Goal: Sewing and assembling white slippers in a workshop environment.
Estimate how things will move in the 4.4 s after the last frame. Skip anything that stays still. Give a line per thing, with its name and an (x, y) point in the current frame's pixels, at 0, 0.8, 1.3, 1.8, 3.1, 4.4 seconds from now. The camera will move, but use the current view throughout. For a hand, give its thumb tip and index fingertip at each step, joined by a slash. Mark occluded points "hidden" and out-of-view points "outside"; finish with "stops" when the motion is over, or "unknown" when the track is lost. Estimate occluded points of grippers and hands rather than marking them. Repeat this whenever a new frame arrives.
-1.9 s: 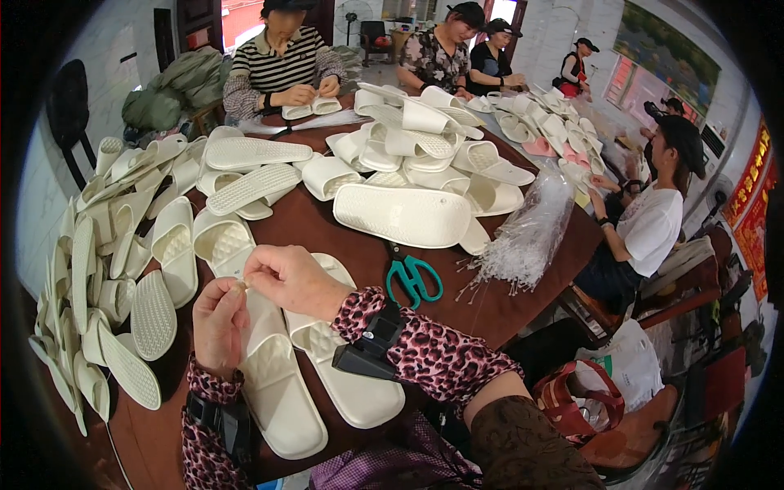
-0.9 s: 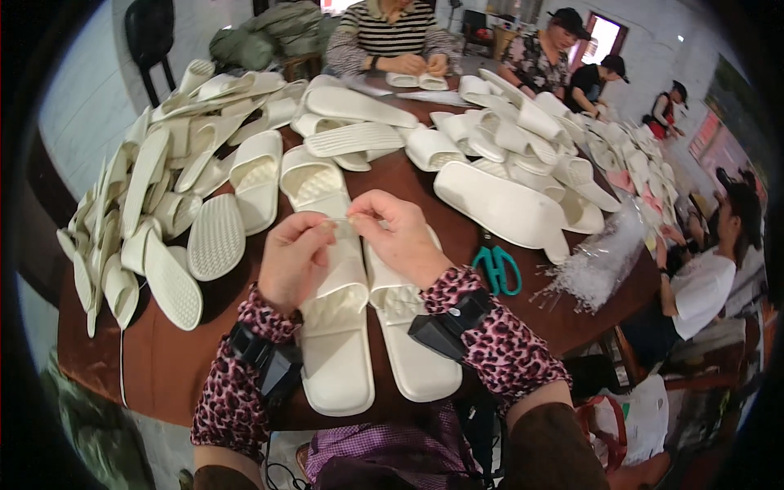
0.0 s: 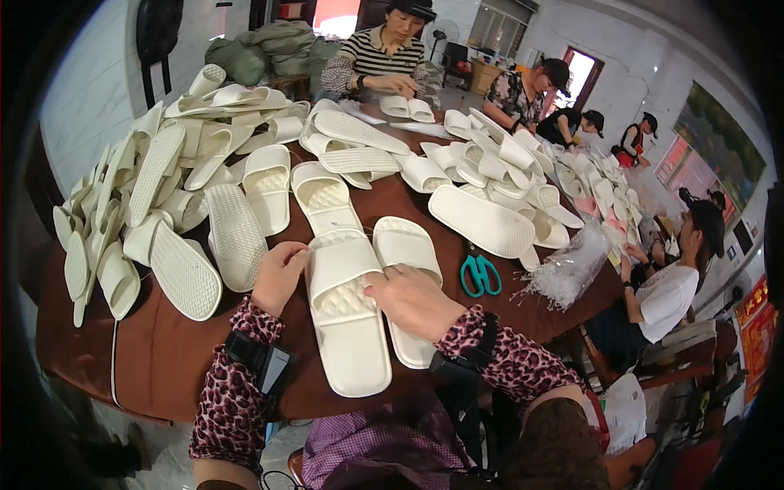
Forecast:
white slipper: (347, 310) (488, 181) (508, 175) (508, 174) (510, 200) (510, 200)
white slipper: (410, 284) (531, 155) (544, 151) (534, 153) hidden hidden
white slipper: (184, 269) (184, 269) (184, 269) (184, 269) (174, 261) (253, 314)
white slipper: (236, 235) (236, 235) (236, 235) (236, 235) (236, 235) (408, 268)
left hand: (303, 252)/(307, 249) (309, 255)/(311, 255) (312, 255)/(314, 253) (310, 242)/(309, 236) (216, 302)/(196, 252) (210, 199)/(220, 186)
right hand: (375, 295)/(378, 284) (507, 184)/(509, 171) (525, 178)/(520, 165) (535, 186)/(529, 180) (282, 279)/(258, 228) (408, 162)/(395, 159)

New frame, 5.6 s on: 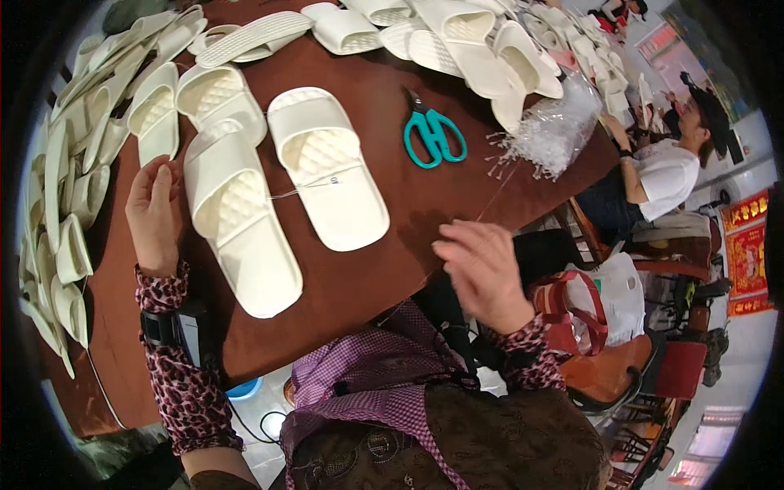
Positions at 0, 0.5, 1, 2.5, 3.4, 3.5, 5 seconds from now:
thin clear plastic tie: (496, 198) (496, 198) (459, 325) hidden hidden hidden (227, 213)
right hand: (454, 264)/(440, 245) (439, 280)/(444, 270) (448, 299)/(454, 290) (468, 314)/(459, 304) (571, 274)/(566, 263) (591, 264)/(589, 253) (265, 212)/(258, 203)

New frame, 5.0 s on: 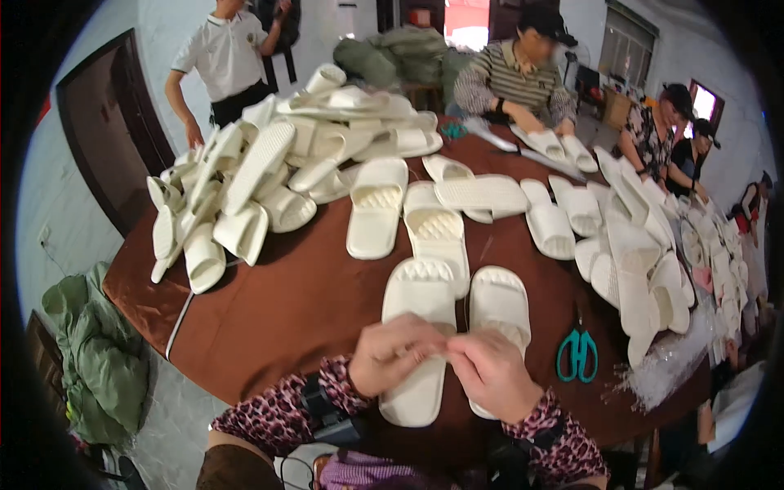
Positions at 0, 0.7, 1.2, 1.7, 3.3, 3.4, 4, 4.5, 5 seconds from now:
thin clear plastic tie: (443, 349) (451, 287) (458, 319) (475, 390) (458, 382) (459, 375) (463, 350) (469, 345) (459, 349)
left hand: (431, 346)/(439, 338) (386, 290)/(391, 312) (420, 324)/(428, 311) (435, 392)/(455, 383) (424, 347)/(427, 341) (423, 346)/(426, 339) (432, 343)/(426, 339) (436, 342)/(429, 338) (429, 344)/(426, 339)
right hand: (452, 354)/(453, 346) (511, 303)/(513, 297) (493, 322)/(492, 314) (513, 386)/(509, 379) (505, 376)/(504, 374) (499, 365)/(497, 363) (537, 291)/(537, 285) (523, 268)/(529, 275) (437, 262)/(439, 262)

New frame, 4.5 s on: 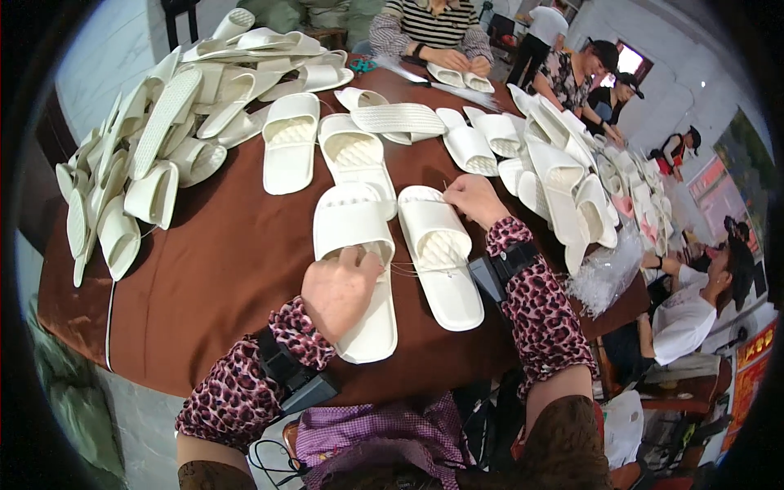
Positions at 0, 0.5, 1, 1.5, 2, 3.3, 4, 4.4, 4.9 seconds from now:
thin clear plastic tie: (404, 272) (397, 275) hidden hidden hidden (404, 206) (402, 209) (404, 212) (401, 221)
left hand: (373, 272)/(365, 269) (366, 276)/(362, 271) (347, 257)/(356, 245) unknown
right hand: (444, 190)/(451, 198) (358, 190)/(360, 191) (411, 166)/(409, 165) unknown

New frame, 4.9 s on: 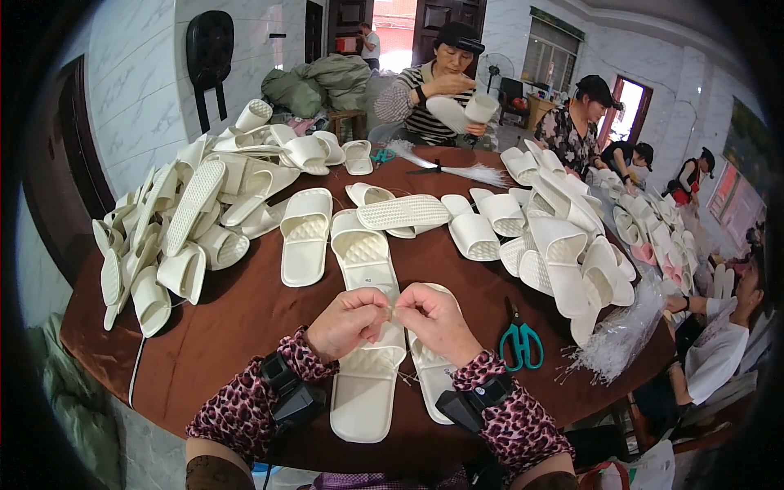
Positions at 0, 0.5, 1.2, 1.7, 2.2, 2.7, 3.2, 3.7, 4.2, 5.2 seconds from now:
white slipper: (368, 365) (368, 365) (368, 365) (368, 365) (368, 365) (368, 365) (387, 373) (548, 208) hidden hidden
white slipper: (436, 358) (436, 358) (436, 358) (436, 358) (436, 358) (435, 344) (435, 316) (573, 193) hidden hidden
thin clear plastic tie: (392, 310) (391, 314) (388, 316) (396, 290) hidden hidden hidden hidden hidden hidden
white slipper: hidden hidden hidden hidden hidden hidden hidden hidden (145, 260) (159, 268)
left hand: (381, 315)/(387, 310) (384, 317)/(387, 315) (378, 321)/(386, 320) (376, 298)/(386, 293) (235, 273)/(227, 250) (140, 292)/(113, 262) (138, 286)/(116, 253) (126, 297)/(106, 260) (131, 306)/(106, 274) (139, 303)/(125, 285)
right hand: (399, 311)/(400, 312) (397, 317)/(401, 317) (394, 319)/(396, 320) (412, 293)/(409, 288) (450, 306)/(445, 304) (409, 352)/(403, 313) (429, 344)/(413, 314) (580, 203)/(578, 178) (422, 230)/(421, 210) (207, 290)/(203, 279)

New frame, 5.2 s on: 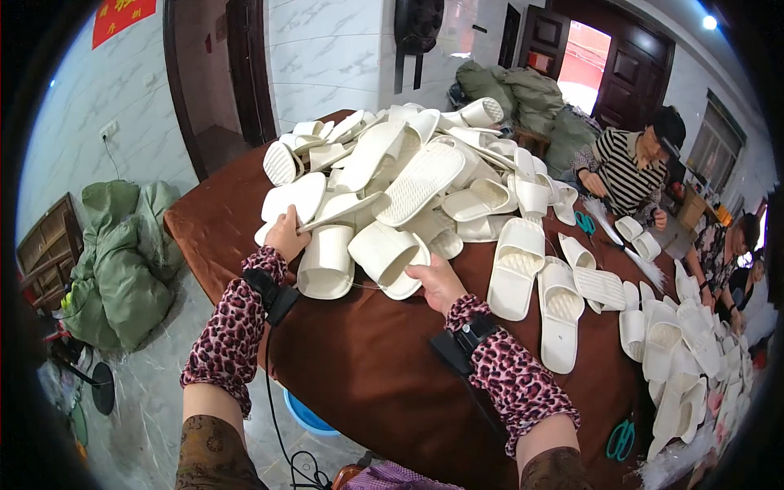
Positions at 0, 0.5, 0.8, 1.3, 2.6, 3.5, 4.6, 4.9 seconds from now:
white slipper: (390, 255) (487, 290) (570, 342) (654, 332) (646, 342) (665, 347) (689, 352) (644, 338)
white slipper: (326, 257) (422, 291) (506, 329) (608, 316) (598, 353) (621, 356) (660, 439) (575, 443)
white slipper: (341, 211) (377, 217) (452, 239) (563, 233) (332, 249) (420, 259) (466, 271) (466, 271)
white slipper: (294, 197) (300, 231) (361, 289) (505, 290) (383, 213) (381, 242) (440, 270) (440, 270)
left hand: (305, 234)/(294, 209) (380, 268)/(380, 263) (479, 290)/(468, 288) (585, 295)/(577, 284) (317, 234)/(316, 241) (408, 242)/(402, 249) (497, 328)/(518, 311) (556, 365)/(566, 360)
right hand: (407, 267)/(402, 252) (514, 307)/(503, 284) (600, 353)/(591, 328) (665, 360)/(660, 344) (647, 360)/(627, 359) (660, 363)/(651, 359) (694, 374)/(677, 363) (659, 357)/(639, 353)

